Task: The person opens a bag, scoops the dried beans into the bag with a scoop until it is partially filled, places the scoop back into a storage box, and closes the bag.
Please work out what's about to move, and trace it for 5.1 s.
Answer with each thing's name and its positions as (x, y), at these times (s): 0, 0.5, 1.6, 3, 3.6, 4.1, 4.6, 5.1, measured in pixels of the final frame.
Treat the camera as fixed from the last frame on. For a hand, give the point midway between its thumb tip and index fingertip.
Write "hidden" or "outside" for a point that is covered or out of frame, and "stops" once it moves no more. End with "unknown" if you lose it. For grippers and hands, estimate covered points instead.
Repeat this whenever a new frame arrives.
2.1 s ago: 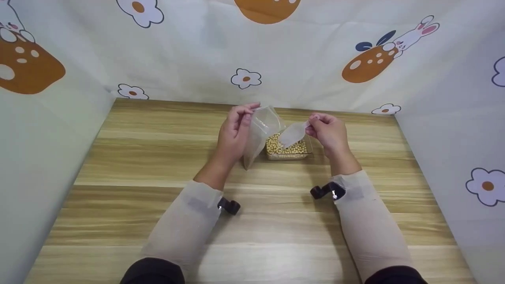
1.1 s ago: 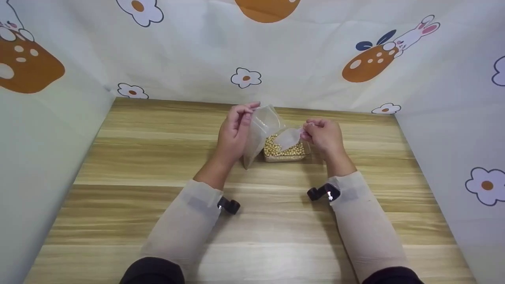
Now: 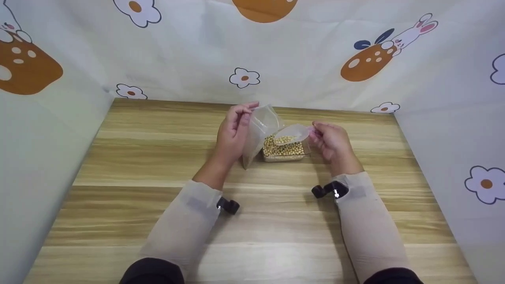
translucent plastic scoop: (294, 133) (300, 128) (287, 104) (309, 127) (305, 138) (303, 139) (297, 142) (292, 142)
right hand: (310, 126) (318, 118) (313, 86) (333, 113) (321, 121) (318, 122) (310, 129) (307, 133)

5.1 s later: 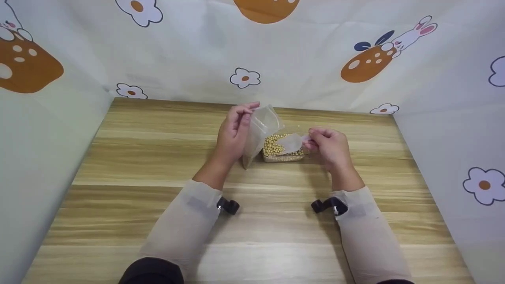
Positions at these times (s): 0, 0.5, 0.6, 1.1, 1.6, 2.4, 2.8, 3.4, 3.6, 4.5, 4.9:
translucent plastic scoop: (292, 143) (288, 144) (287, 144) (290, 140) (295, 135) (307, 123) (306, 111) (289, 104) (289, 104) (308, 112) (302, 125)
right hand: (307, 134) (303, 137) (303, 137) (307, 135) (314, 133) (330, 118) (332, 103) (316, 91) (317, 91) (333, 105) (323, 116)

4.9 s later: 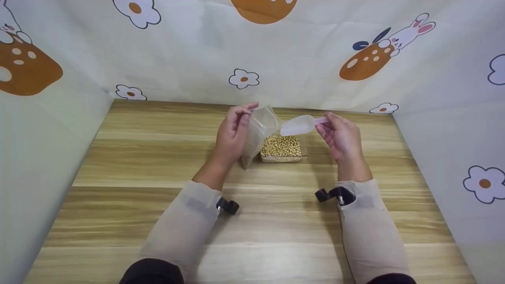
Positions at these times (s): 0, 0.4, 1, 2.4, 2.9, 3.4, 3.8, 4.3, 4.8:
translucent plastic scoop: (301, 125) (295, 131) (291, 134) (283, 136) (287, 135) (293, 131) (301, 125) (308, 114) (292, 107)
right hand: (322, 116) (313, 121) (307, 124) (300, 131) (309, 130) (313, 127) (323, 121) (332, 108) (320, 94)

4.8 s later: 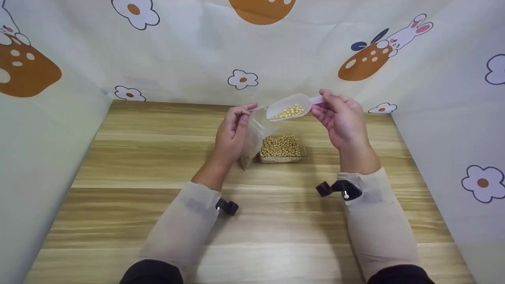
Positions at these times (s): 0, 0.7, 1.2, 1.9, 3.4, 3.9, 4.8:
translucent plastic scoop: (291, 107) (296, 107) (309, 117) (300, 135) (284, 144) (282, 144) (287, 138)
right hand: (318, 95) (324, 95) (335, 106) (319, 124) (300, 134) (296, 137) (308, 134)

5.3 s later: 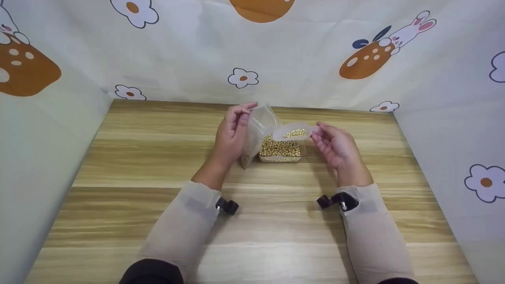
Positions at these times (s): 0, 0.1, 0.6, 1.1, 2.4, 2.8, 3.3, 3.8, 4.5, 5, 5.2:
translucent plastic scoop: (295, 132) (297, 130) (305, 118) (295, 110) (299, 109) (312, 117) (303, 125) (294, 130) (286, 135) (282, 140) (282, 140)
right hand: (315, 126) (318, 124) (330, 110) (321, 100) (328, 99) (337, 108) (324, 117) (312, 119) (299, 121) (294, 127) (294, 128)

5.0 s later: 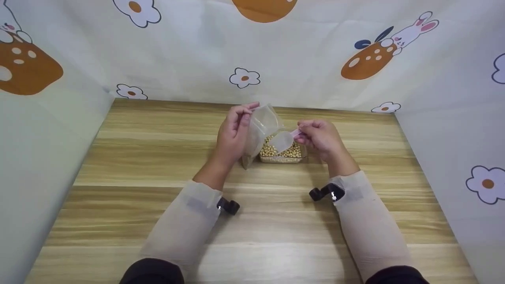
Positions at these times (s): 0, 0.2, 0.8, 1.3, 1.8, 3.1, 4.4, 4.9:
translucent plastic scoop: (283, 140) (283, 141) (287, 141) (289, 137) (301, 129) (287, 105) (298, 124) (291, 134)
right hand: (295, 128) (296, 128) (303, 130) (309, 129) (319, 122) (314, 91) (320, 113) (312, 125)

